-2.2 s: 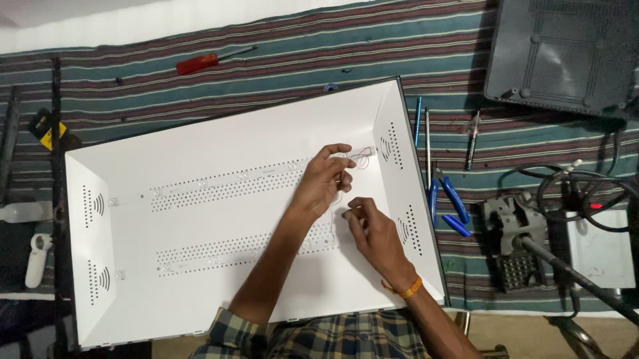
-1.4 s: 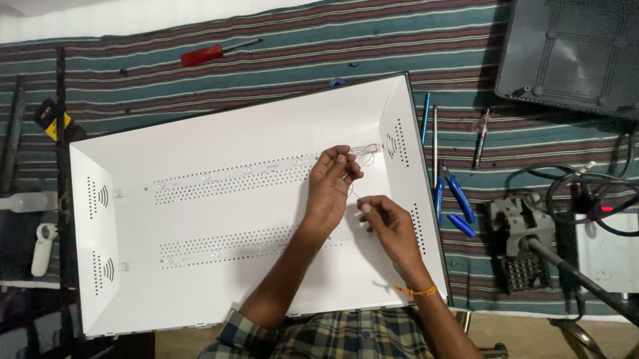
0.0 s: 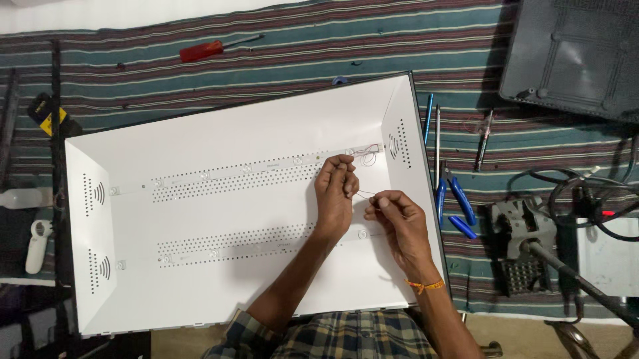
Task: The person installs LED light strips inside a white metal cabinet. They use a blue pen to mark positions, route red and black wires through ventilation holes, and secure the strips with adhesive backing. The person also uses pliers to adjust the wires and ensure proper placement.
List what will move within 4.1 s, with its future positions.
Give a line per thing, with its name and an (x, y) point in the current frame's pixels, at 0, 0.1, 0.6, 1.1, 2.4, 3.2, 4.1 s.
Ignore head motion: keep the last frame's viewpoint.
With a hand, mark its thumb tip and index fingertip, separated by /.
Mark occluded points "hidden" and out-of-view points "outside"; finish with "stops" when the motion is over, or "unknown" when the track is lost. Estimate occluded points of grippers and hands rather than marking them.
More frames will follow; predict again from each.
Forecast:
thin red and black wires: (363, 164) (365, 164) (370, 174) (377, 167) hidden hidden (440, 144)
left hand: (344, 165)/(350, 162) (344, 166)/(351, 161) (347, 171)/(350, 166) (397, 186)/(403, 175) (385, 159)/(394, 151) (422, 159)/(423, 154) (406, 153)/(418, 148)
right hand: (382, 200)/(376, 197) (385, 200)/(380, 195) (410, 204)/(412, 196) (406, 178)/(412, 176) (412, 180)/(422, 164) (429, 158)/(430, 156) (470, 170)/(470, 165)

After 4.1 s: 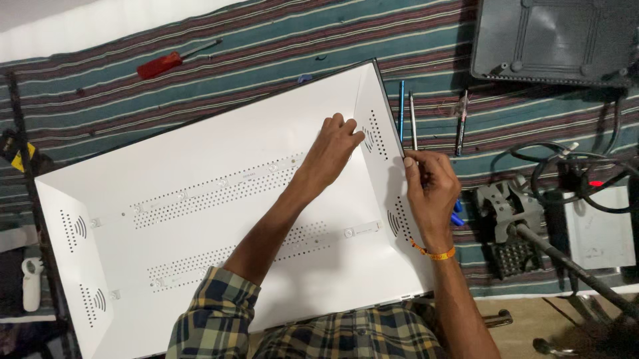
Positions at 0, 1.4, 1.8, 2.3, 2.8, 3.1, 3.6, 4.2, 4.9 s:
thin red and black wires: (361, 133) hidden hidden (377, 101) stops
blue pen-shaped craft knife: (401, 110) (401, 110) (401, 110) (401, 110) (401, 110) (409, 65) outside (506, 283) (504, 287)
left hand: (345, 143)/(359, 137) (361, 144)/(361, 142) (363, 141)/(365, 130) (360, 178)/(360, 169) (355, 206)/(353, 197) (367, 205)/(363, 196) (436, 217)/(430, 198) (468, 223)/(464, 197) (473, 222)/(468, 195)
right hand: (406, 160)/(407, 153) (394, 177)/(401, 158) (381, 181)/(397, 161) (426, 221)/(423, 211) (409, 127)/(414, 121) (411, 91)/(420, 85) outside (531, 267)/(542, 246) (531, 272)/(535, 248)

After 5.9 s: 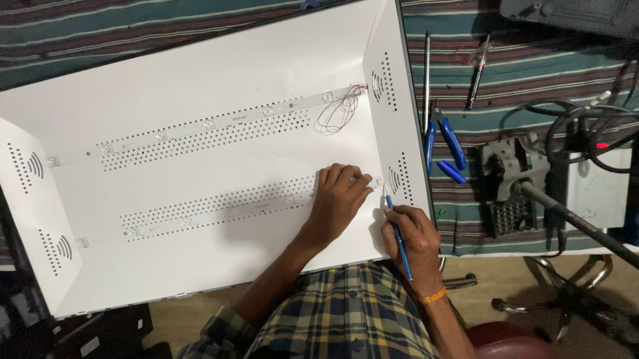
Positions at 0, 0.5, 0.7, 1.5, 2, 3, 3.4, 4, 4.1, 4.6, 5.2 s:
blue pen-shaped craft knife: (398, 236) (419, 219) (421, 208) (411, 207) (372, 242) (389, 235) (386, 236) (380, 239) (379, 240) (372, 247) (370, 253)
left hand: (371, 193)/(369, 180) (369, 194)/(367, 179) (367, 194)/(365, 179) (359, 194)/(358, 180) (357, 195)/(354, 181) (356, 197)/(354, 183) (355, 199)/(352, 184) (352, 199)/(350, 184) (352, 199)/(349, 184) (350, 201)/(347, 187) (348, 203)/(346, 188)
right hand: (386, 222)/(389, 212) (403, 210)/(399, 197) (405, 207)/(400, 194) (402, 207)/(398, 193) (377, 222)/(379, 206) (386, 215)/(385, 204) (383, 216)/(382, 205) (382, 215)/(383, 205) (380, 215)/(382, 206) (376, 218)/(380, 211) (372, 222)/(378, 215)

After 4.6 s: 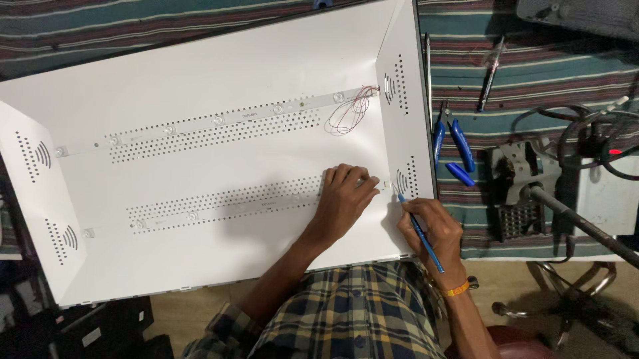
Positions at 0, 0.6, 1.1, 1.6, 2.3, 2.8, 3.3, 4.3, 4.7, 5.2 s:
blue pen-shaped craft knife: (419, 231) (415, 235) (412, 236) (410, 234) (408, 235) (404, 233) (394, 238) (442, 97) (452, 98) (452, 98)
left hand: (377, 195)/(376, 182) (375, 196)/(374, 182) (372, 196)/(371, 183) (371, 197)/(370, 183) (368, 197)/(366, 182) (365, 198)/(365, 183) (363, 196)/(363, 183) (365, 193)/(361, 177) (354, 124)/(349, 112) (369, 156)/(370, 150)
right hand: (403, 211)/(407, 205) (398, 215)/(404, 208) (396, 216)/(400, 209) (394, 215)/(397, 208) (390, 215)/(393, 209) (386, 215)/(390, 206) (387, 225)/(382, 210) (446, 107)/(444, 86) (398, 140)/(411, 122) (373, 164)/(405, 134)

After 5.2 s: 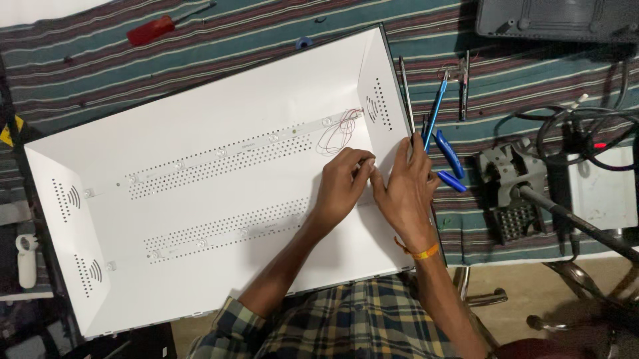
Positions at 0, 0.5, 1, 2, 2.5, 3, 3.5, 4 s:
thin red and black wires: (338, 133) (338, 133) (338, 133) (338, 133) (338, 133) (338, 133) (338, 133) (415, 126)
white perforated reflector sheet: (231, 186) (231, 186) (231, 186) (231, 186) (270, 169) (274, 172) (279, 180) (284, 182)
left hand: (371, 163)/(371, 157) (429, 264)/(427, 236) (407, 259)/(404, 237) (421, 282)/(421, 257) (474, 204)/(470, 197) (454, 165)/(437, 173) (441, 178)/(430, 191) (462, 181)/(448, 186)
right hand: (376, 171)/(404, 140) (487, 247)/(476, 243) (479, 268)/(467, 245) (516, 279)/(501, 262) (483, 232)/(489, 221) (451, 239)/(454, 225) (449, 105)/(445, 94) (457, 115)/(468, 111)

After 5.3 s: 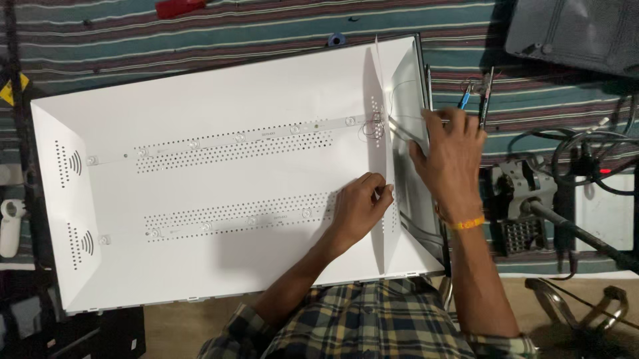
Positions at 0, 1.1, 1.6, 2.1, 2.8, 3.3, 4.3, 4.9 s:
thin red and black wires: (375, 126) (363, 128) (360, 124) (355, 125) (352, 123) (347, 131) (343, 132) (341, 130)
white perforated reflector sheet: (243, 175) (234, 178) (233, 178) (227, 178) (227, 179) (225, 182) (219, 185) (219, 185)
left hand: (392, 188)/(385, 193) (376, 193)/(367, 201) (403, 192)/(393, 194) (388, 174)/(382, 181) (368, 126)/(365, 122) (358, 124)/(363, 109) (368, 106)/(365, 104) (357, 115)/(353, 112)
right hand: (413, 147)/(425, 115) (424, 140)/(427, 144) (447, 162)/(457, 177) (435, 191)/(445, 201) (419, 142)/(413, 114) (425, 129)/(432, 129) (435, 160)/(442, 164) (424, 175)/(432, 176)

